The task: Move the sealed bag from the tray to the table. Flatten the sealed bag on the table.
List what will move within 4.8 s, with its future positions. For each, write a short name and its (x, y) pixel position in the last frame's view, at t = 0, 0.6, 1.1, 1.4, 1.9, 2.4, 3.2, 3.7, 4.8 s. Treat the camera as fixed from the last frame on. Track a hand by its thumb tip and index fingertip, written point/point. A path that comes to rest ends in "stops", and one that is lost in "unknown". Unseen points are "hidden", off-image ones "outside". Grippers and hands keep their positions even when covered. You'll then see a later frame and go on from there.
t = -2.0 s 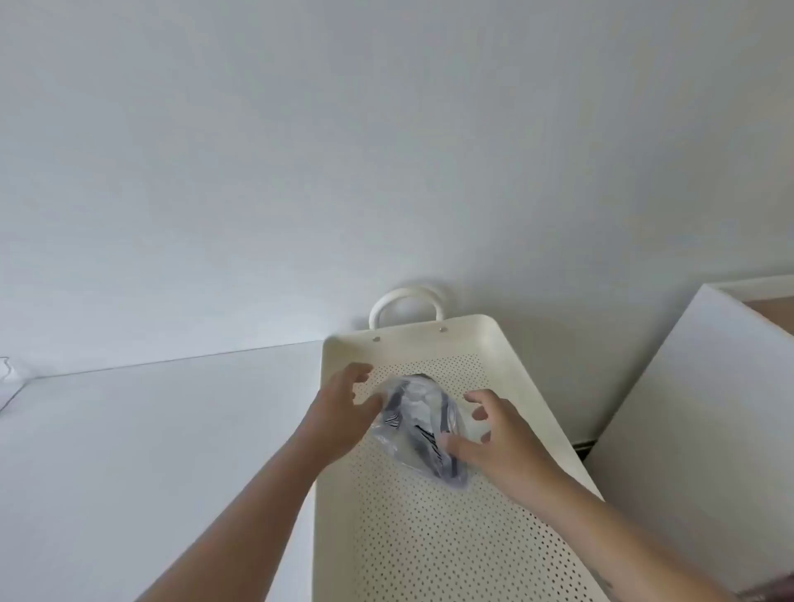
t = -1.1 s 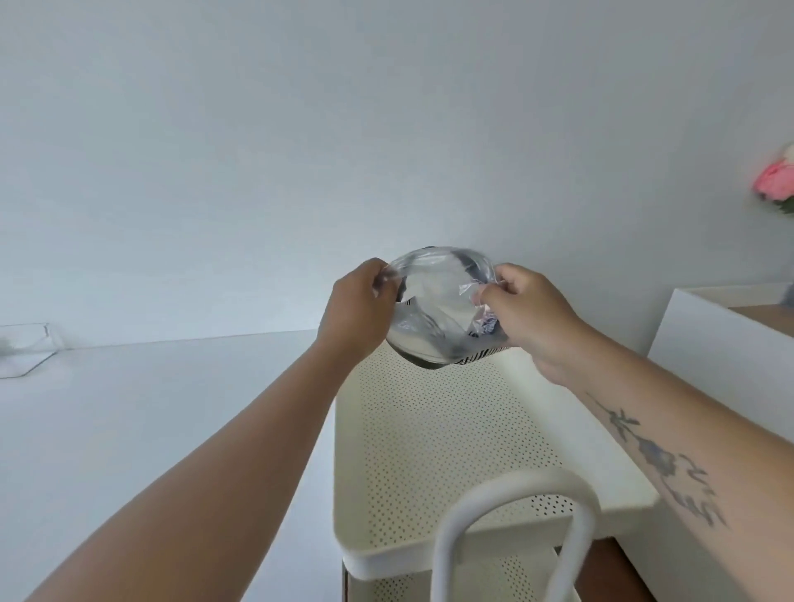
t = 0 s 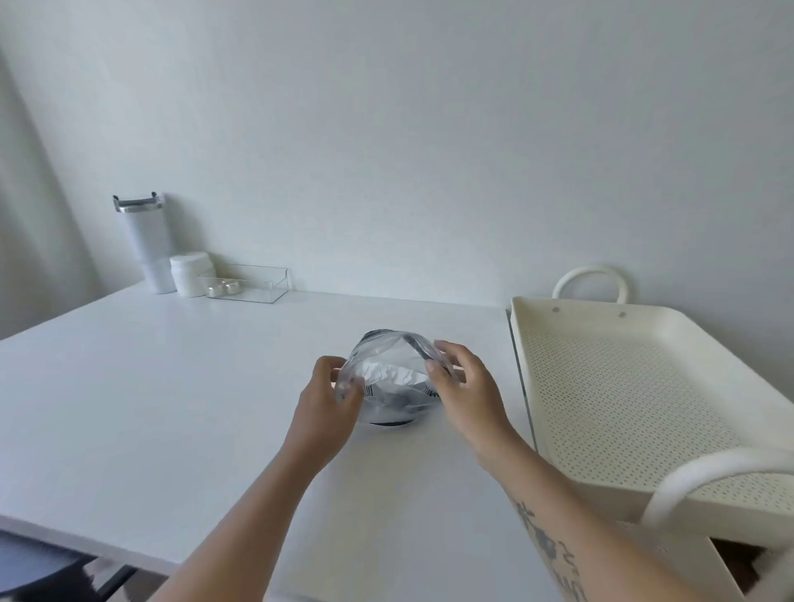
clear plastic zipper bag with black stripes: (393, 377) (388, 388) (376, 388) (383, 390) (383, 396) (385, 394) (384, 409) (383, 401) (390, 392)
left hand: (359, 377)/(353, 374) (328, 395)/(338, 399) (310, 379)/(343, 380) (330, 396)/(345, 394) (327, 402)/(316, 410) (319, 402)/(314, 405) (335, 399)/(327, 405) (330, 390)/(310, 422) (324, 408)/(316, 419)
right hand: (430, 363)/(432, 344) (440, 395)/(456, 404) (438, 393)/(422, 392) (441, 401)/(437, 399) (439, 399)/(456, 408) (464, 407)/(469, 413) (431, 423)/(441, 427) (437, 398)/(453, 403) (461, 411)/(464, 406)

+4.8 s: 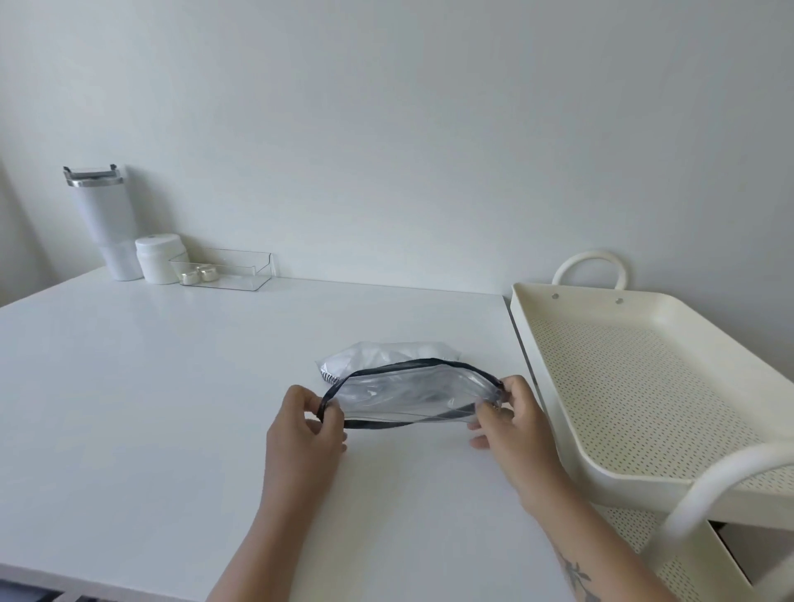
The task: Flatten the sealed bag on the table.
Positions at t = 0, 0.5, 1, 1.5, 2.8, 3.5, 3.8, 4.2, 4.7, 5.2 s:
clear plastic zipper bag with black stripes: (404, 386) (407, 389) (409, 387) (411, 390) (391, 382) (390, 388) (400, 388) (402, 390) (400, 385) (385, 382)
left hand: (333, 406)/(326, 418) (331, 399)/(339, 403) (318, 401)/(326, 409) (324, 399)/(330, 408) (404, 426)/(422, 413) (400, 425)/(413, 415) (387, 420)/(400, 413) (430, 427)/(428, 424) (344, 444)/(351, 434) (351, 438)/(355, 426)
right hand: (479, 403)/(484, 399) (475, 393)/(503, 418) (478, 391)/(491, 415) (465, 411)/(480, 418) (452, 413)/(444, 386) (445, 415)/(447, 420) (465, 408)/(464, 404) (452, 417)/(447, 412) (465, 416)/(472, 356) (447, 418)/(438, 401)

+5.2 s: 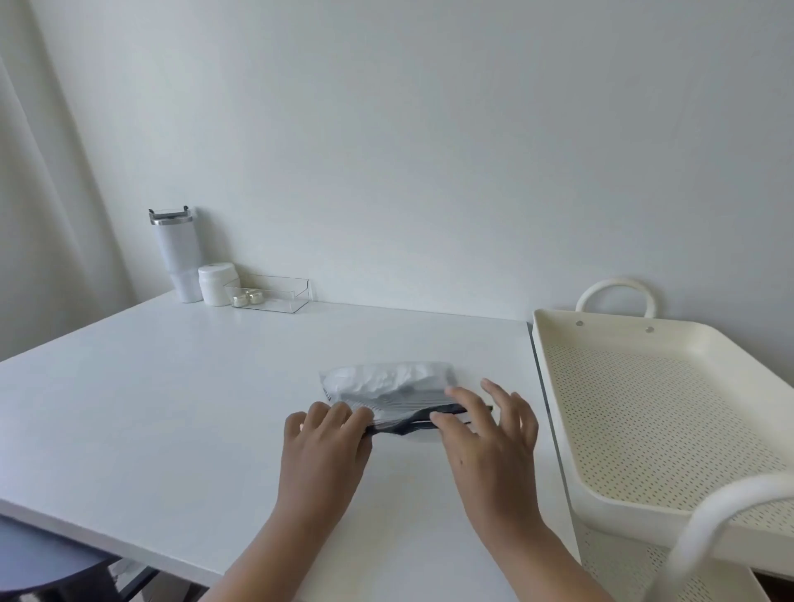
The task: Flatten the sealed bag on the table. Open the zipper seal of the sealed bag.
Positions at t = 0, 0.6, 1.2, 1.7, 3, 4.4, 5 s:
clear plastic zipper bag with black stripes: (392, 397) (404, 403) (404, 398) (407, 397) (375, 417) (354, 409) (357, 414)
left hand: (360, 448)/(363, 437) (385, 468)/(388, 423) (344, 428)/(350, 421) (363, 442)/(366, 415) (357, 410)/(362, 391) (420, 431)/(424, 435) (433, 436)/(431, 435)
right hand: (449, 435)/(439, 417) (427, 448)/(417, 434) (452, 434)/(443, 413) (423, 442)/(424, 435) (426, 432)/(414, 404) (438, 437)/(431, 437) (448, 427)/(445, 427)

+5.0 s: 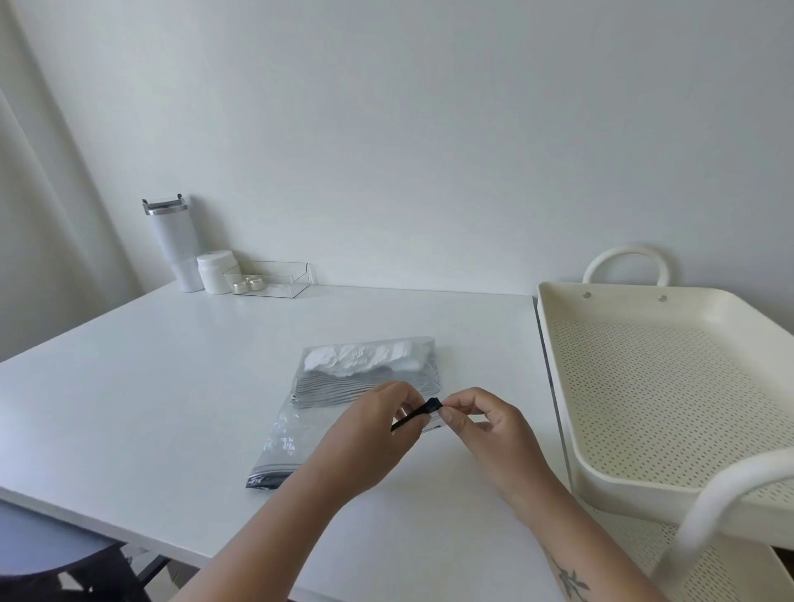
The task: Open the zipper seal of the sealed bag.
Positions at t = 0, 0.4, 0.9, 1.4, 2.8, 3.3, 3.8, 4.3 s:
clear plastic zipper bag with black stripes: (347, 397) (349, 397) (351, 395) (354, 391) (370, 382) (373, 379) (383, 375) (391, 375)
left hand: (426, 417)/(425, 416) (434, 403)/(431, 411) (429, 398)/(429, 406) (420, 404)/(419, 412) (402, 403)/(400, 414) (407, 400)/(399, 416) (394, 394)/(395, 405) (393, 408)/(379, 422)
right hand: (442, 407)/(439, 408) (446, 403)/(443, 405) (450, 403)/(449, 400) (446, 406)/(443, 397) (442, 408)/(441, 393) (429, 418)/(435, 413) (423, 397)/(421, 404) (411, 398)/(414, 414)

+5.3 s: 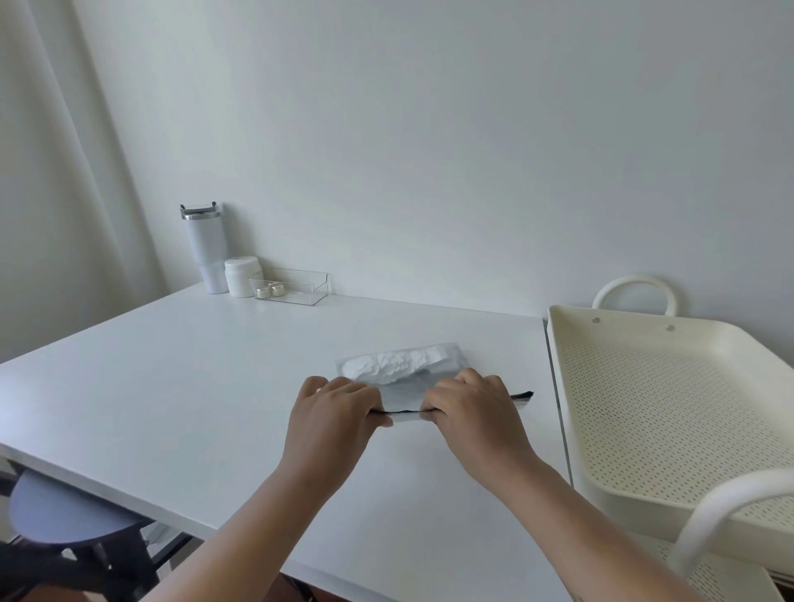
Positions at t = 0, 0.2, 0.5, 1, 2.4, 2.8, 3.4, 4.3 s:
clear plastic zipper bag with black stripes: (408, 382) (411, 382) (414, 382) (408, 376) (413, 389) (413, 383) (417, 379) (386, 392)
left hand: (384, 418)/(372, 425) (375, 412)/(361, 419) (378, 406)/(375, 407) (400, 400)/(404, 401) (410, 404)/(408, 410) (418, 407)/(416, 415) (413, 399)/(402, 413) (423, 447)/(418, 455)
right hand: (428, 406)/(428, 418) (439, 406)/(443, 420) (450, 398)/(456, 412) (400, 397)/(399, 389) (422, 377)/(420, 383) (419, 400)/(416, 404) (434, 402)/(437, 405) (460, 407)/(445, 418)

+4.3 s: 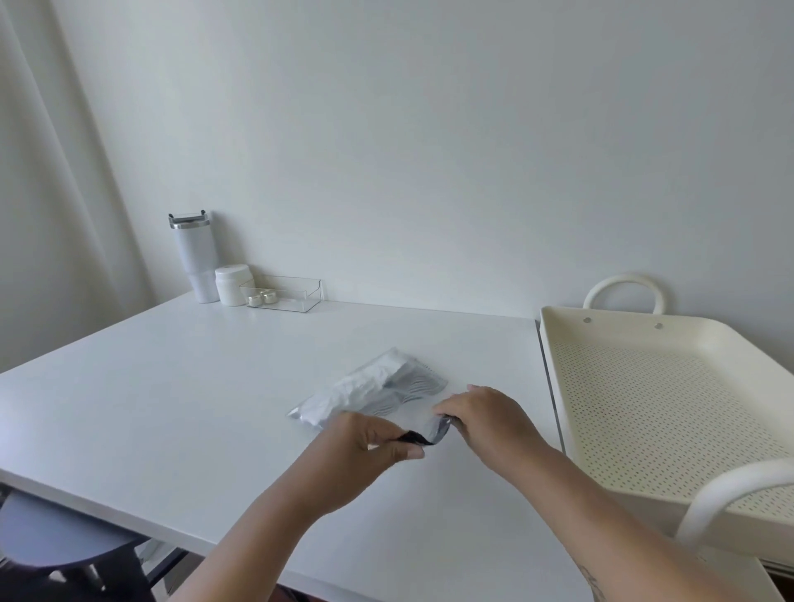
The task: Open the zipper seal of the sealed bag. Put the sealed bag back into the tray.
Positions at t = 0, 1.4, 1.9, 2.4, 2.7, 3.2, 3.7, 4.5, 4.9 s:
clear plastic zipper bag with black stripes: (385, 397) (405, 441) (405, 441) (417, 431) (417, 433) (419, 437) (419, 439) (420, 436) (421, 432)
left hand: (423, 452)/(418, 460) (366, 412)/(365, 387) (366, 407)/(365, 387) (363, 420)/(364, 392) (372, 418)/(370, 396) (382, 397)/(381, 375) stops
right hand: (458, 411)/(444, 422) (407, 397)/(412, 374) (407, 384)/(413, 352) (403, 427)/(413, 394) (429, 416)/(443, 388) (393, 394)/(396, 369) (395, 396)/(399, 372) (448, 375)/(458, 355) (405, 409)/(414, 379)

